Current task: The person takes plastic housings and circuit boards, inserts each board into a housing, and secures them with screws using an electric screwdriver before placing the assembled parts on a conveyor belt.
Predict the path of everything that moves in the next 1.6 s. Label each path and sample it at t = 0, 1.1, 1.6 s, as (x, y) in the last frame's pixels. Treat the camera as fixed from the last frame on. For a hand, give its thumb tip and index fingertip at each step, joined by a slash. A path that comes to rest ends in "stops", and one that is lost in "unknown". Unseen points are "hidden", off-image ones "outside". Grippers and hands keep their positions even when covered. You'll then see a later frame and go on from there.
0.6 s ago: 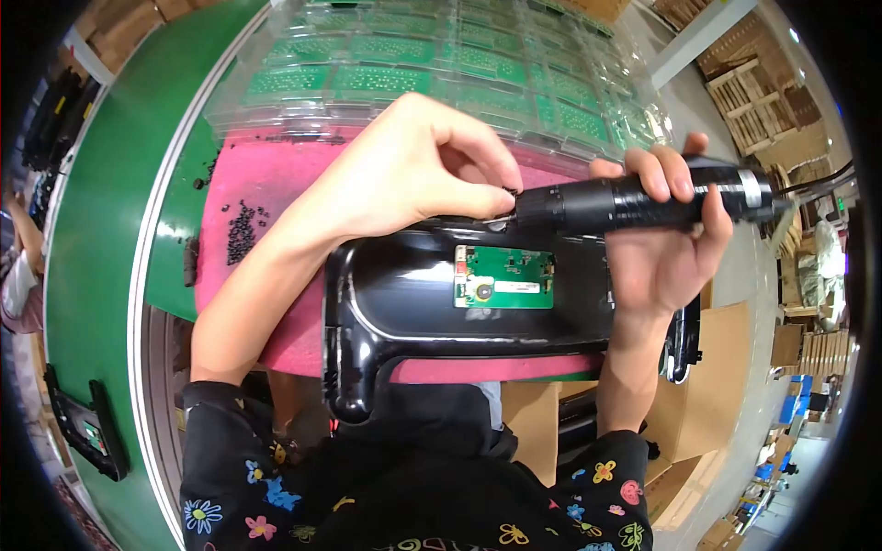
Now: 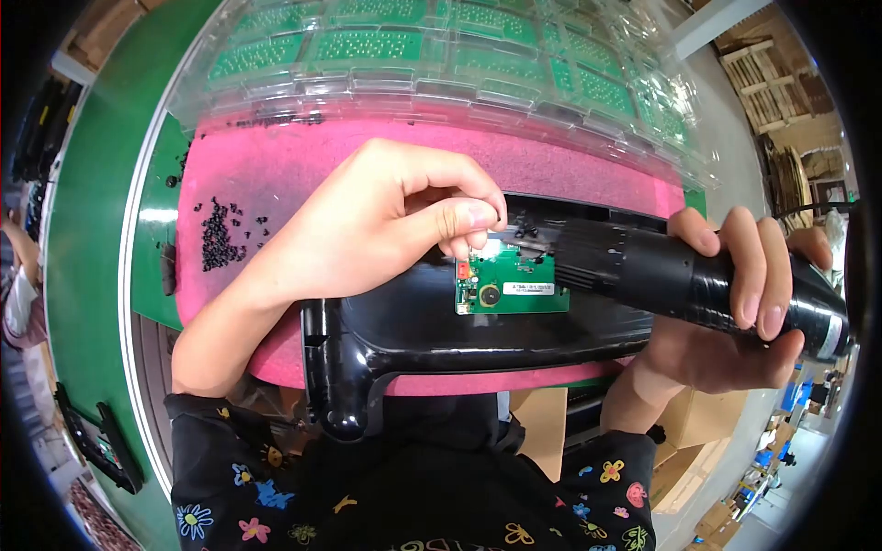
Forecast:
black electric screwdriver: (689, 285) (704, 293) (704, 271)
left hand: (489, 229)/(498, 224) (481, 279)/(478, 254) (463, 312)/(470, 289)
right hand: (788, 370)/(822, 253) (806, 326)/(765, 241) (763, 275)/(717, 213)

